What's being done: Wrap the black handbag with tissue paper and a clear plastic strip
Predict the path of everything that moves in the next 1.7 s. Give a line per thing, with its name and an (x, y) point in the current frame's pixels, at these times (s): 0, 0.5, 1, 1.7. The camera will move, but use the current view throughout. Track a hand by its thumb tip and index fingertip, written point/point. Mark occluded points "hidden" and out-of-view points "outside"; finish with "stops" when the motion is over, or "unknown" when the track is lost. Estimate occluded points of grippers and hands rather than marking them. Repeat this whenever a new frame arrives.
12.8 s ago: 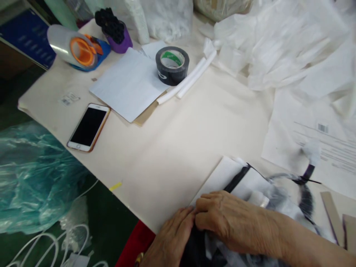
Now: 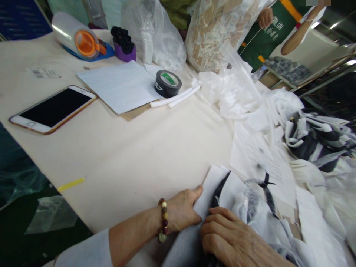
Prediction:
black handbag with wrapped handles: (236, 234) (230, 244) (236, 262) outside
right hand: (205, 248)/(201, 251) outside/(197, 254) outside/(199, 244) outside/(225, 262)

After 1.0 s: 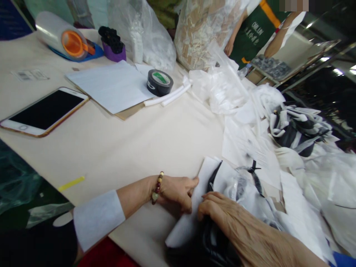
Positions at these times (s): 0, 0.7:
black handbag with wrapped handles: (228, 230) outside
left hand: (197, 220)/(207, 196) (208, 221)/(218, 197)
right hand: outside/(197, 219) outside/(219, 229)

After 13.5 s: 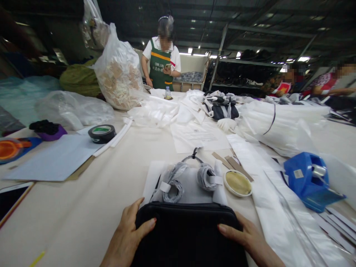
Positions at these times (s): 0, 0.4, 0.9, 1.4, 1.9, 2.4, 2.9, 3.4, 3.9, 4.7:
black handbag with wrapped handles: (188, 226) (188, 230) (185, 224) (182, 215) (178, 217) (170, 213) (171, 213) (178, 215) stops
left hand: (150, 216)/(142, 199) (157, 229)/(182, 208) (213, 215)/(210, 212) (211, 210)/(209, 213) (219, 210)/(214, 203) (218, 208)/(215, 195) (216, 211)/(212, 199) (209, 208)/(209, 211) (207, 206)/(210, 211) (210, 187)/(208, 188)

